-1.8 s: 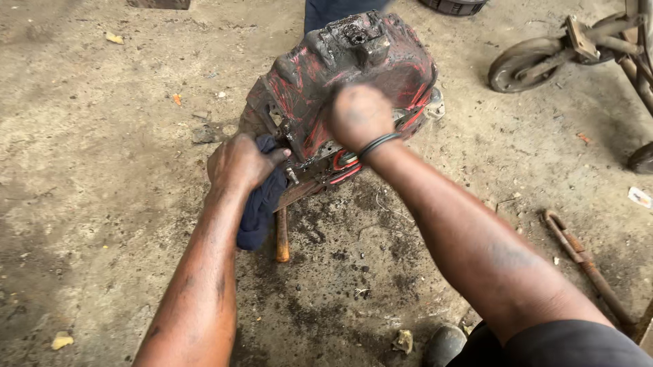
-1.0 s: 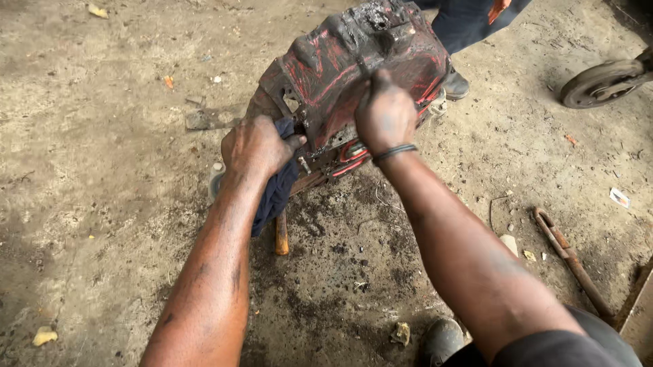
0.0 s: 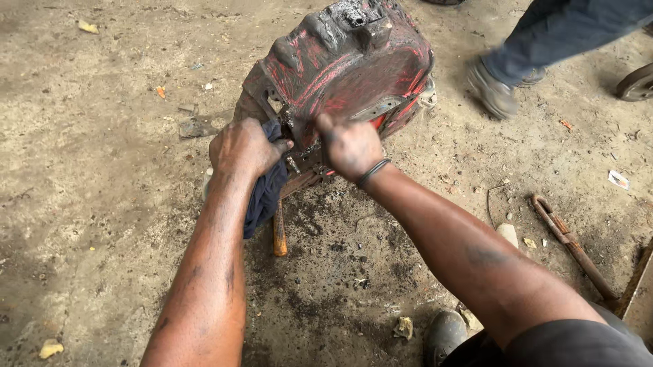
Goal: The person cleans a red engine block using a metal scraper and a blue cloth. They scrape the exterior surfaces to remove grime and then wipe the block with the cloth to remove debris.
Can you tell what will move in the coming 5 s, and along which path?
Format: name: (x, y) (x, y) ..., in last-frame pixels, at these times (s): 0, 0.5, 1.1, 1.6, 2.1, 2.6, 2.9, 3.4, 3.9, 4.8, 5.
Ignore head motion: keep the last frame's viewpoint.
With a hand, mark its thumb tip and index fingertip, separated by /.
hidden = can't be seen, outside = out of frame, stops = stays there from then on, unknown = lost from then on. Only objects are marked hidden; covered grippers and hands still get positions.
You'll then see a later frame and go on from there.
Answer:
metal scraper: (311, 114) (363, 47) (348, 56) (328, 61) (309, 76) (296, 91) (325, 63) (337, 51) (332, 47) (307, 69) (305, 101)
right hand: (328, 126)/(325, 127) (375, 59)/(374, 59) (353, 60)/(353, 68) (331, 65)/(328, 74) (317, 74)/(328, 94) (306, 90)/(317, 97) (336, 69)/(343, 67) (344, 64)/(345, 71) (343, 51)/(353, 58) (319, 69)/(334, 92) (327, 84)/(335, 94)

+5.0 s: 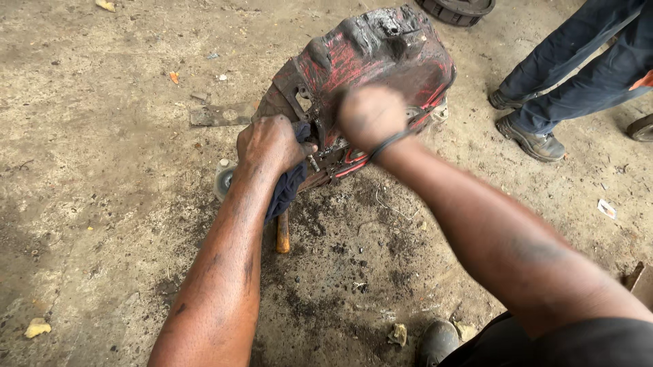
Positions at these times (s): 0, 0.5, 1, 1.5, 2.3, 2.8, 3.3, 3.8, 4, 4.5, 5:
metal scraper: (333, 99) (323, 83) (317, 78) (318, 61) (368, 84) (368, 104) (391, 56) (382, 61) (398, 54) (396, 61) (423, 40)
right hand: (356, 85)/(362, 95) (334, 78)/(343, 92) (326, 73)/(337, 98) (334, 73)/(343, 86) (368, 92)/(372, 97) (370, 109)/(371, 107) (405, 74)/(400, 78) (389, 73)/(378, 65) (401, 66)/(401, 69) (395, 83)/(402, 83) (431, 62)/(433, 70)

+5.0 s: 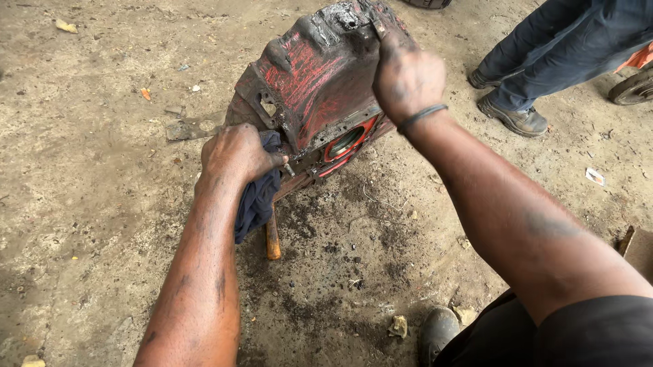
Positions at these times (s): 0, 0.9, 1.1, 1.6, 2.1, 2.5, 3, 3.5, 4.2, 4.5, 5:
metal scraper: (379, 26) (365, 36) (361, 40) (357, 37) (361, 39) (356, 40) (364, 33) (355, 40) (357, 45) (361, 46) (356, 35)
right hand: (390, 49)/(394, 57) (376, 48)/(376, 53) (377, 51)/(377, 56) (373, 49)/(373, 57) (376, 48)/(378, 56) (365, 45)/(368, 56) (379, 40)/(376, 49) (366, 59)/(366, 61) (369, 61)/(375, 68) (374, 59)/(376, 66) (373, 45)/(378, 60)

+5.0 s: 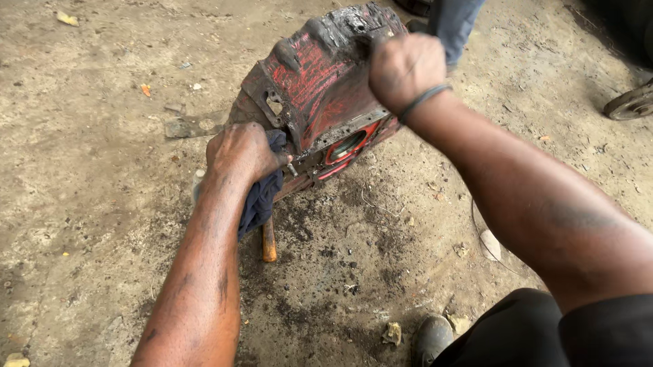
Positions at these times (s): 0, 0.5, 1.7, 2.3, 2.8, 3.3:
metal scraper: (367, 39) (362, 50) (368, 38) (375, 52) (346, 68) (360, 63)
right hand: (383, 50)/(388, 65) (377, 70)/(383, 77) (392, 54)/(395, 70) (391, 70)/(397, 88) (348, 71)/(349, 95) (363, 78)/(355, 90)

